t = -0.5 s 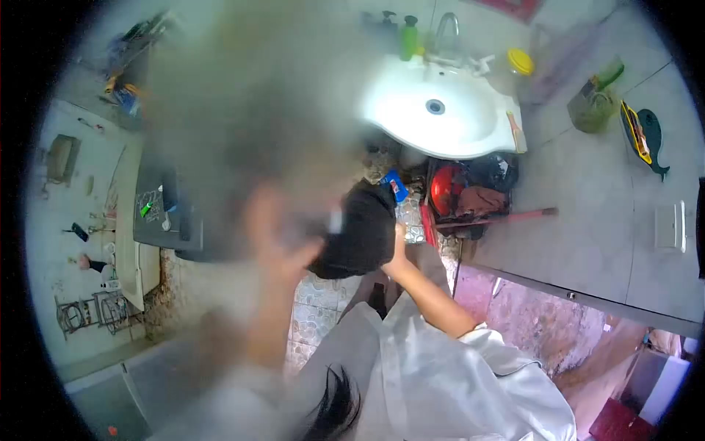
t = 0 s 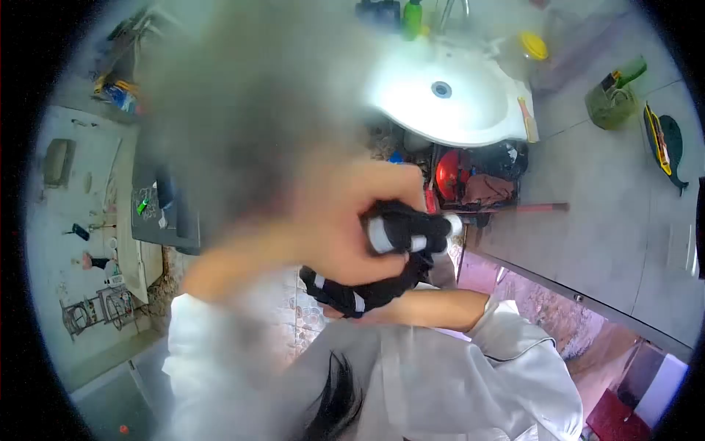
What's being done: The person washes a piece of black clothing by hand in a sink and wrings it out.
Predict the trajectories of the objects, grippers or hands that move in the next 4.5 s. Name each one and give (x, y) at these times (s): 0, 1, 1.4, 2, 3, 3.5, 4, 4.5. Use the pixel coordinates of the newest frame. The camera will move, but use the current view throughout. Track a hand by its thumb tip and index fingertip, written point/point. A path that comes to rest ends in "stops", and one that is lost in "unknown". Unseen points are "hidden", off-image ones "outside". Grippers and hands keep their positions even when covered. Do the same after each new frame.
black garment with white stripes: (380, 265) (380, 206) (367, 253) (321, 346) (305, 310) (300, 307) (327, 288) (345, 281)
left hand: (393, 249)/(401, 218) (376, 229)/(383, 191) (332, 335)/(302, 318) (212, 344)/(172, 268) (241, 354)/(234, 314) (244, 295)/(248, 261) (267, 253)/(264, 223) (358, 277)/(365, 240)
right hand: (330, 308)/(314, 290) (352, 201)/(345, 190) (351, 187)/(386, 147) (366, 280)/(405, 325) (339, 314)/(312, 280) (322, 328)/(284, 266) (342, 263)/(326, 262) (349, 242)/(329, 238)

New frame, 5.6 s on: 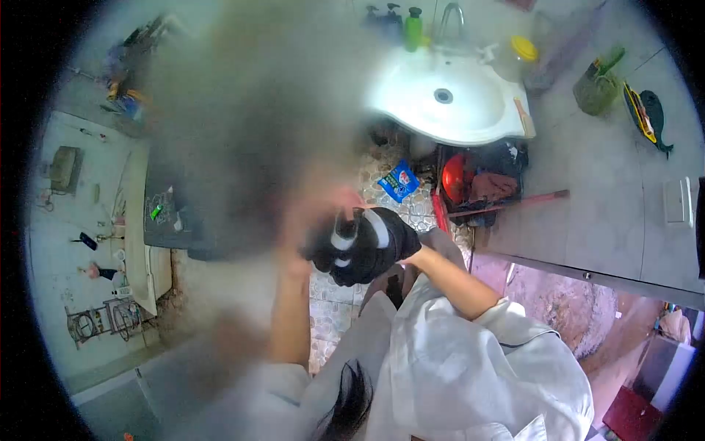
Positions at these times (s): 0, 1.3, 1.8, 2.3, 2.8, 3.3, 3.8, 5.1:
black garment with white stripes: (359, 245) (391, 213) (384, 202) (379, 193) (432, 213) (449, 238) (455, 235) (459, 234)
left hand: (335, 213)/(336, 196) (345, 255)/(374, 277) (316, 270)/(331, 245) (330, 224)/(326, 199) (392, 216)/(394, 191) (384, 243)/(396, 228) (413, 216)/(415, 209) (417, 211)/(409, 214)
right hand: (365, 250)/(356, 224) (418, 195)/(410, 215) (416, 186)/(395, 197) (421, 181)/(407, 158) (458, 190)/(445, 182) (488, 211)/(478, 209) (472, 235)/(464, 237) (483, 187)/(477, 175)

